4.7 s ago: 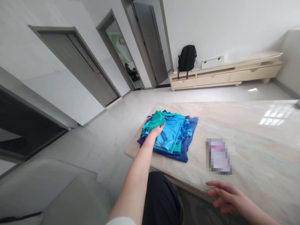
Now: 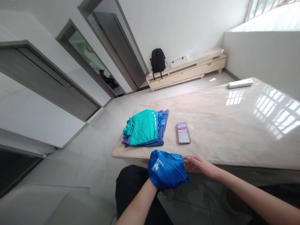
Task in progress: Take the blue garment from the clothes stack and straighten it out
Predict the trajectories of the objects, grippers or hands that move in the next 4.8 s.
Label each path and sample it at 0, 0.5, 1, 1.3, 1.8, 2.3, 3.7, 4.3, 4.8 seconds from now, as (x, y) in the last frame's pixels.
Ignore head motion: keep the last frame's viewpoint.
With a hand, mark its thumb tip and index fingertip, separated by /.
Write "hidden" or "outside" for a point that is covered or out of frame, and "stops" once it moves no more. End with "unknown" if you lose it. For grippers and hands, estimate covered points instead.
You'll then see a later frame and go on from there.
blue garment: (168, 169) (183, 180) (187, 163) (196, 168) (194, 169) (198, 161) (192, 172) (195, 169) (195, 177)
right hand: (187, 159)/(181, 160) (187, 161)/(188, 160) (195, 148)/(194, 142) (193, 150)/(192, 147) (193, 158)/(189, 153) (206, 139)/(204, 130) (191, 170)/(183, 161) (193, 159)/(190, 160) (189, 163)/(189, 164)

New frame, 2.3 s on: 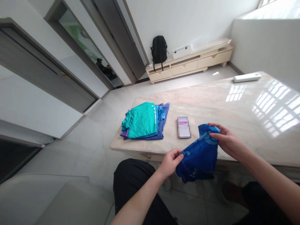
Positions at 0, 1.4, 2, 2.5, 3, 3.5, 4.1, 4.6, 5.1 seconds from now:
blue garment: (199, 156) (193, 166) (195, 164) (195, 171) (199, 162) (197, 157) (197, 180) (197, 174) (196, 170)
left hand: (186, 155)/(187, 154) (187, 157)/(188, 158) (182, 153)/(187, 155) (189, 162)/(192, 163) (175, 164)/(182, 165) (167, 146)/(169, 145) (190, 159)/(192, 163) (195, 157)/(191, 153) (187, 152)/(187, 153)
right hand: (210, 134)/(207, 125) (191, 164)/(184, 155) (194, 154)/(190, 154) (190, 157)/(189, 158) (203, 140)/(203, 140) (209, 135)/(208, 135) (204, 164)/(202, 166) (194, 160)/(189, 152) (194, 154)/(194, 154)

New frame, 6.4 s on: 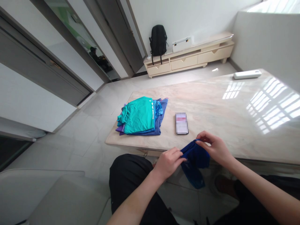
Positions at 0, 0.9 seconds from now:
blue garment: (195, 161) (216, 220)
left hand: (186, 160)/(184, 158) (184, 217)/(180, 217)
right hand: (196, 141)/(197, 140) (248, 202)/(245, 208)

